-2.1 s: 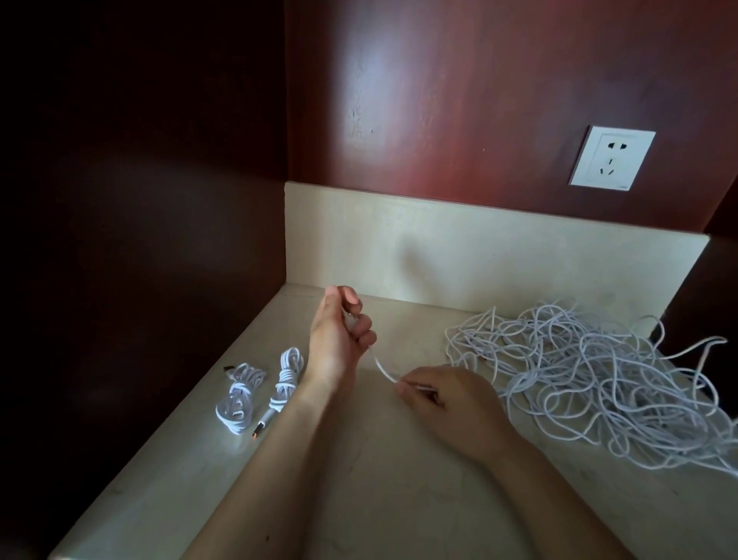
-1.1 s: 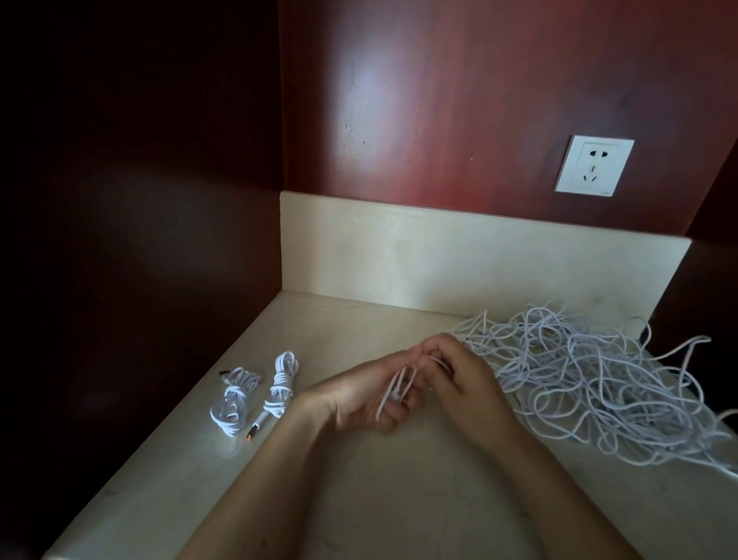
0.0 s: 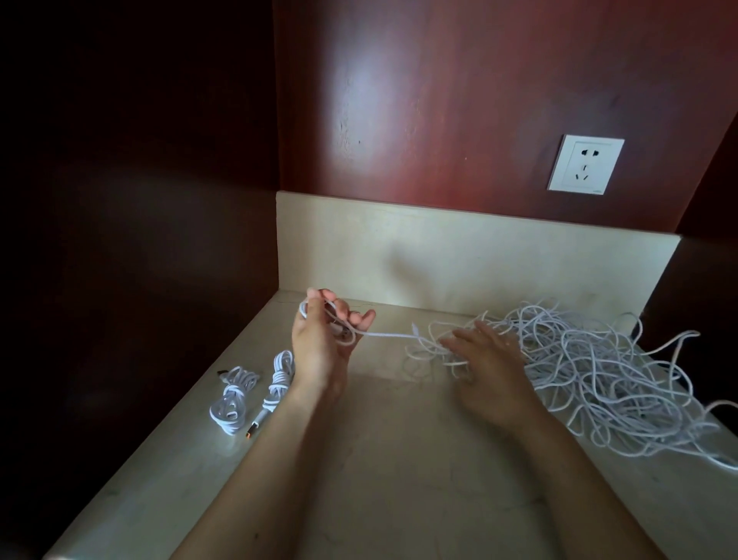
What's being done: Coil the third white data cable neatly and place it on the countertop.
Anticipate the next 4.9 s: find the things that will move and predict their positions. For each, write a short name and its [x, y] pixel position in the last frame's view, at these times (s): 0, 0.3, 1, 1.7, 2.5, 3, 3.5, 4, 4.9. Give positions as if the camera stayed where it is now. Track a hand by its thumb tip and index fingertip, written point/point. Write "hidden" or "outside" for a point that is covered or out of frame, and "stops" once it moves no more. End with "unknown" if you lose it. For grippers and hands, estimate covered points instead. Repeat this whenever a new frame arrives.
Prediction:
white data cable: [340, 327] [356, 329] [372, 365] [397, 365] [328, 330] [303, 333] [396, 372] [401, 382] [339, 327]
left hand: [316, 288]/[335, 298] [349, 293]/[362, 297] [352, 307]/[365, 332] [418, 333]/[420, 369] [307, 286]/[328, 302] [286, 294]/[297, 314] [408, 318]/[416, 380] [435, 341]/[423, 384] [321, 288]/[348, 310]
right hand: [456, 380]/[436, 338] [396, 369]/[392, 326] [405, 351]/[396, 360] [429, 339]/[421, 343] [412, 367]/[409, 348] [411, 357]/[411, 368] [419, 343]/[427, 351] [427, 344]/[423, 346] [429, 368]/[428, 355]

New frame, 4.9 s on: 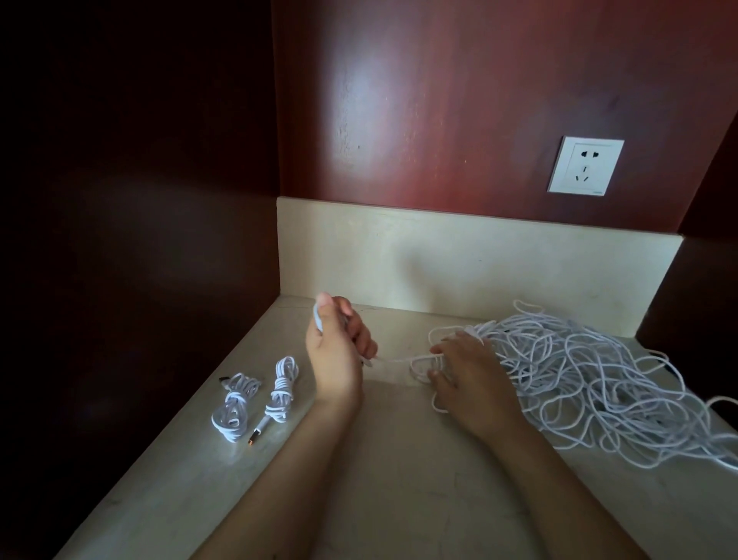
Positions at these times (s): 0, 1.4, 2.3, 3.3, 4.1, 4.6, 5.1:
white data cable: [340, 333] [401, 392] [337, 337] [395, 380] [398, 364] [320, 333] [332, 351]
left hand: [322, 294]/[349, 315] [428, 337]/[421, 379] [304, 293]/[330, 312] [406, 315]/[413, 384] [409, 320]/[428, 354] [286, 296]/[313, 307] [324, 297]/[333, 324]
right hand: [432, 373]/[431, 359] [431, 346]/[424, 344] [409, 360]/[397, 359] [416, 351]/[428, 345] [432, 342]/[429, 343] [418, 359]/[416, 367] [417, 349]/[406, 352]

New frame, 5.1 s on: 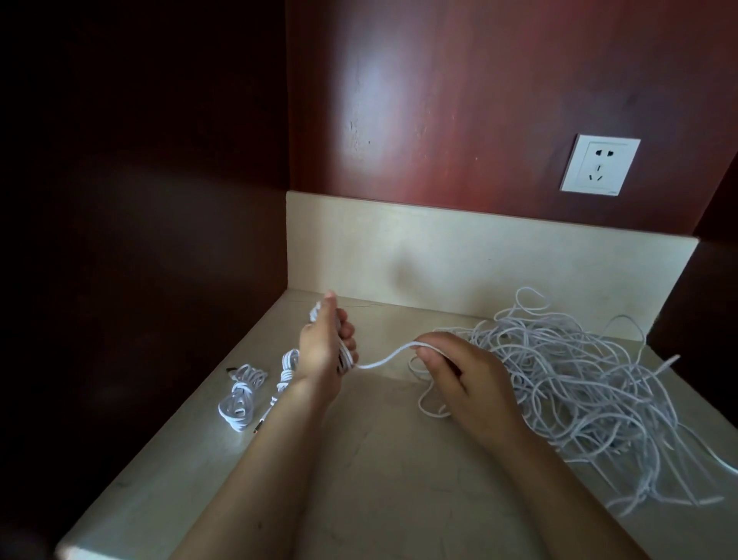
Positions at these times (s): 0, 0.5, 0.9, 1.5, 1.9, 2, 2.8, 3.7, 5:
white data cable: [338, 345] [370, 349] [372, 362] [390, 363] [400, 376] [404, 382] [428, 350] [423, 343] [401, 345]
left hand: [331, 292]/[340, 318] [395, 309]/[401, 316] [395, 331]/[407, 339] [422, 366]/[437, 355] [432, 400]/[442, 385] [434, 413]/[446, 393] [428, 309]/[424, 345] [412, 306]/[409, 333] [394, 302]/[384, 336]
right hand: [423, 345]/[412, 348] [440, 338]/[429, 357] [462, 351]/[470, 373] [426, 338]/[423, 346] [427, 340]/[427, 347] [431, 343]/[428, 357] [444, 322]/[447, 335] [420, 345]/[412, 372] [394, 380]/[385, 393]

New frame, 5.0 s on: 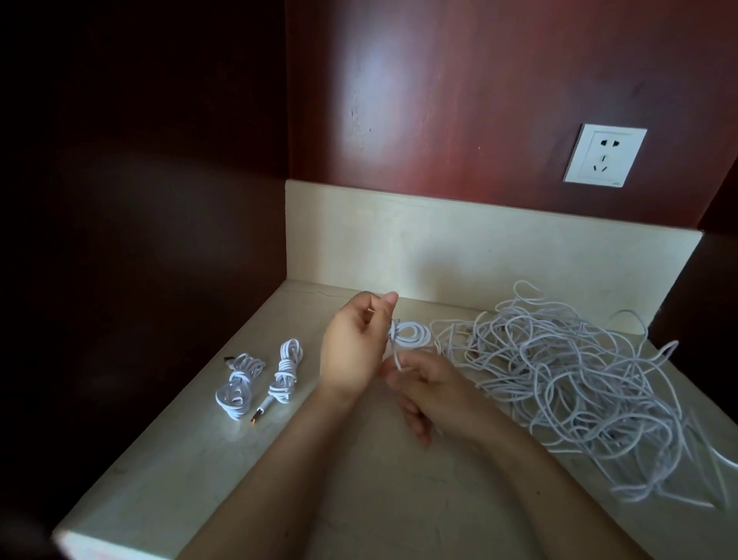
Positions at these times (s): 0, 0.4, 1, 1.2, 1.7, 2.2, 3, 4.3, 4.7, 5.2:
white data cable: [400, 335] [397, 348] [420, 369] [418, 358] [400, 333] [419, 322] [419, 330] [438, 343] [436, 343] [424, 348]
left hand: [393, 292]/[383, 326] [414, 312]/[393, 339] [425, 304]/[414, 352] [408, 293]/[410, 336] [372, 284]/[396, 317] [404, 297]/[426, 328] [421, 319]/[419, 320] [439, 326]/[455, 330] [435, 331]/[447, 325] [442, 348]/[437, 324]
right hand: [392, 370]/[384, 383] [401, 361]/[392, 383] [421, 333]/[421, 351] [424, 322]/[422, 349] [406, 342]/[412, 348] [425, 329]/[424, 342] [435, 332]/[437, 329] [453, 322]/[453, 313] [447, 325]/[453, 309] [439, 333]/[436, 323]

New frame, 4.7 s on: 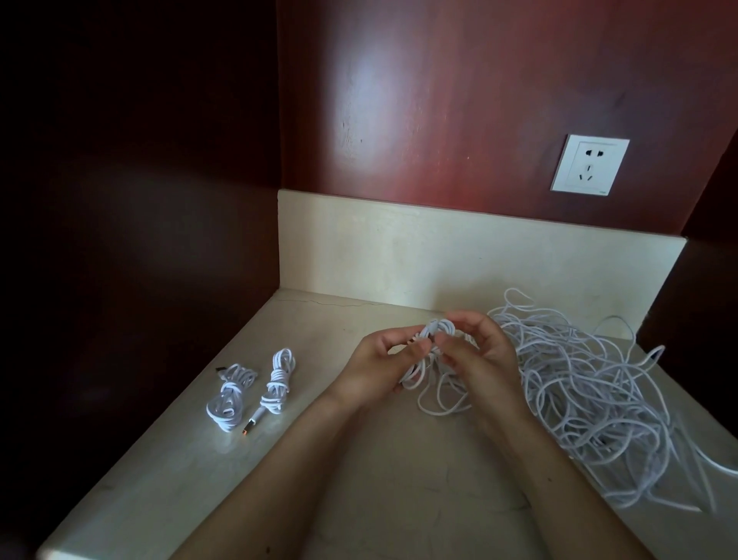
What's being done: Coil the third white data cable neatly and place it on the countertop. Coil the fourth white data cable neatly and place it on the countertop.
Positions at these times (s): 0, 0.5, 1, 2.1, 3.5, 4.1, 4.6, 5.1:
white data cable: [427, 351] [414, 356] [369, 363] hidden [295, 376] stops
white data cable: hidden hidden hidden hidden [453, 350] [442, 355] [442, 315] [425, 320]
left hand: [426, 339]/[438, 333] [433, 356]/[428, 332] [388, 358]/[374, 350] [381, 351]/[371, 317] [427, 353]/[437, 337] [430, 362]/[441, 347] [417, 330]/[432, 312] [427, 308]/[414, 326]
right hand: [438, 333]/[444, 317] [431, 341]/[427, 331] [396, 357]/[399, 321] [423, 372]/[408, 365] [452, 356]/[450, 381] [448, 346]/[445, 375] [450, 324]/[443, 334] [433, 310]/[416, 310]

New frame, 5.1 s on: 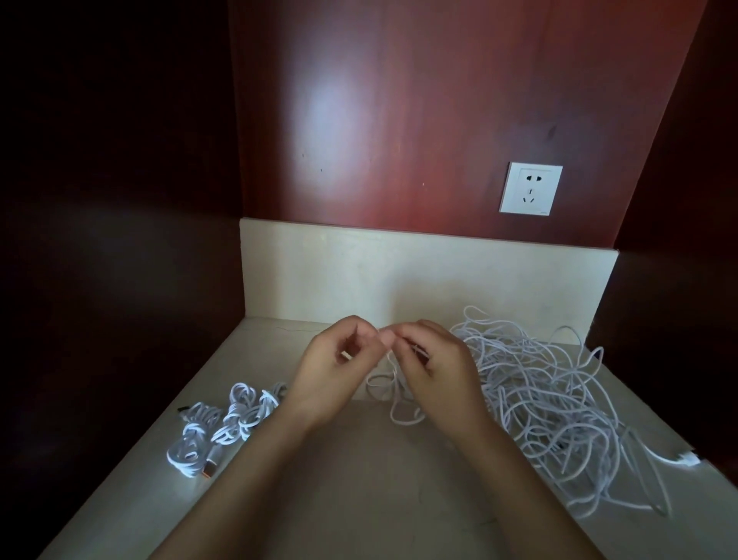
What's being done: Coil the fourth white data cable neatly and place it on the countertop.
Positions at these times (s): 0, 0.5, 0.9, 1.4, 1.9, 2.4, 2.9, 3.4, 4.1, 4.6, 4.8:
white data cable: [390, 344] [344, 331] [340, 324] [366, 339] [380, 329] [367, 342] [362, 358] [312, 380] [354, 397] [356, 390] [333, 345]
left hand: [390, 334]/[379, 351] [319, 323]/[325, 325] [293, 317]/[299, 309] [352, 350]/[368, 343] [350, 369]/[362, 384] [365, 369]/[368, 362] [351, 336]/[376, 345] [272, 324]/[291, 330] [363, 375]/[370, 401] [374, 365]/[356, 404] [323, 332]/[354, 345]
right hand: [396, 335]/[381, 335] [364, 364]/[350, 370] [413, 370]/[415, 372] [375, 363]/[379, 369] [417, 338]/[402, 344] [396, 351]/[387, 359] [379, 365]/[369, 368] [354, 404]/[332, 391] [358, 383]/[365, 383] [382, 369]/[380, 363] [386, 365]/[385, 367]

